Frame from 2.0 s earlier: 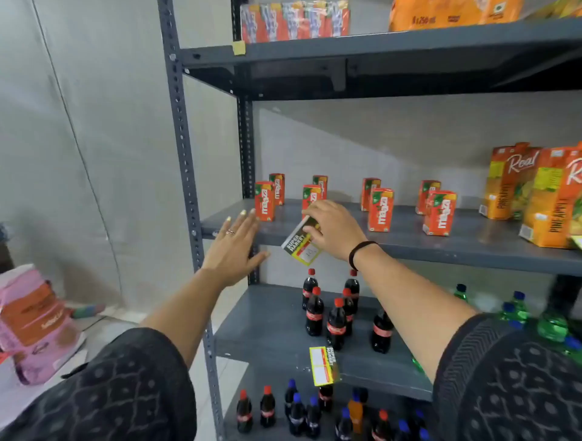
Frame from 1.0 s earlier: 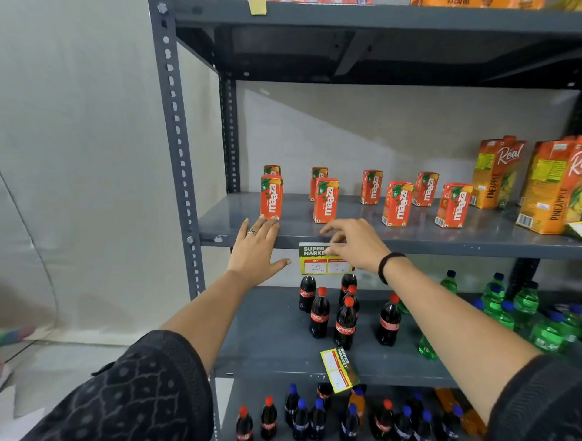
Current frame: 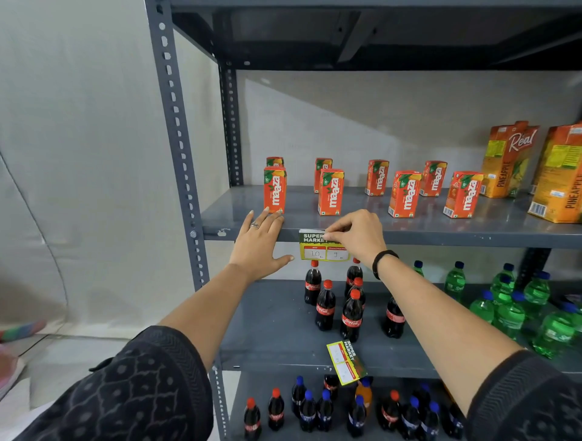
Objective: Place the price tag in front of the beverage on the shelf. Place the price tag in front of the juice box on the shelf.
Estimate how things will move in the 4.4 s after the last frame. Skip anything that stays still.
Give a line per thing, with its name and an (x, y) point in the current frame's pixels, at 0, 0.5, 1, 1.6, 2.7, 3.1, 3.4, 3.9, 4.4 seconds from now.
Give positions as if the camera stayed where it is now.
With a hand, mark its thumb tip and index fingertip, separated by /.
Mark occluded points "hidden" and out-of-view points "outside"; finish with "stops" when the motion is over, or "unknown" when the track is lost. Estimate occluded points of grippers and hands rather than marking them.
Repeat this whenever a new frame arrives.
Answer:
yellow and green price tag (10/9): (324, 246) (324, 245) (323, 246) (321, 247) (298, 248) stops
left hand: (293, 254)/(281, 216) (294, 253)/(281, 216) (294, 254)/(281, 217) (288, 243)/(285, 220) (530, 229)/(500, 229) (534, 225)/(503, 230) (532, 224)/(503, 227) stops
right hand: (322, 235)/(326, 231) (322, 233)/(327, 230) (323, 233)/(331, 229) (321, 233)/(331, 229) outside outside outside outside outside

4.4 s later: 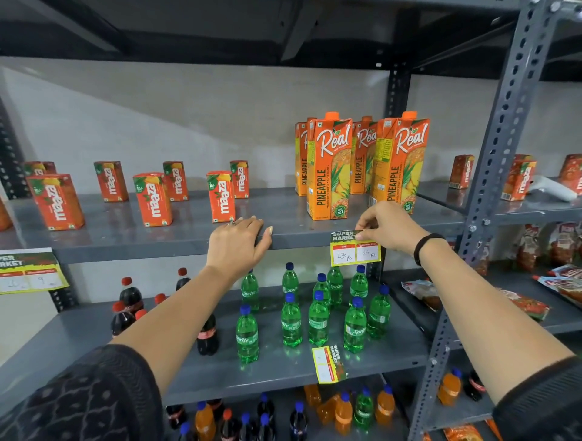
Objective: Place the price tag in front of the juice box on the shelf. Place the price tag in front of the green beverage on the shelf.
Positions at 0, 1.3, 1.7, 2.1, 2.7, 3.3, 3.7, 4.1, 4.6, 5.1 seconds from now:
yellow and green price tag: (328, 364) (328, 364) (328, 364) (328, 364) (328, 363) (335, 376) (340, 395) (336, 391) (330, 386) (328, 382)
left hand: (266, 226)/(256, 228) (266, 226)/(256, 228) (265, 227)/(256, 227) (265, 272)/(256, 240) (277, 376)/(272, 379) (276, 387)/(270, 381) (277, 386)/(271, 377) (277, 389)/(273, 372) stops
right hand: (355, 241)/(356, 237) (350, 243)/(357, 231) (347, 241)/(358, 231) (369, 304)/(372, 292) (334, 365)/(343, 370) (343, 377)/(347, 368) (341, 391)/(342, 387) (342, 383)/(339, 382) (337, 375)/(336, 378) (337, 375)/(339, 378)

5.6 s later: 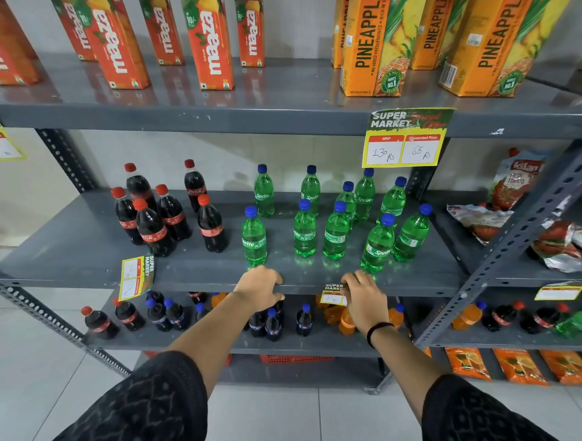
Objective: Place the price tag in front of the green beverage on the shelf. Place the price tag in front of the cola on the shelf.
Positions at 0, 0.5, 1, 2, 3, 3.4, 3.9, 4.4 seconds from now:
yellow and green price tag: (136, 276) (136, 276) (136, 276) (114, 291) (118, 291) (115, 291) (121, 290) (122, 292)
left hand: (281, 293)/(279, 278) (243, 290)/(251, 286) (80, 282)/(90, 279) (74, 294)/(88, 267) (73, 295)/(88, 267) stops
right hand: (347, 289)/(346, 287) (332, 290)/(326, 280) (176, 285)/(174, 283) (121, 289)/(122, 285) (130, 288)/(125, 290) (130, 291)/(125, 295) (131, 295)/(134, 286) (128, 288)/(135, 285)

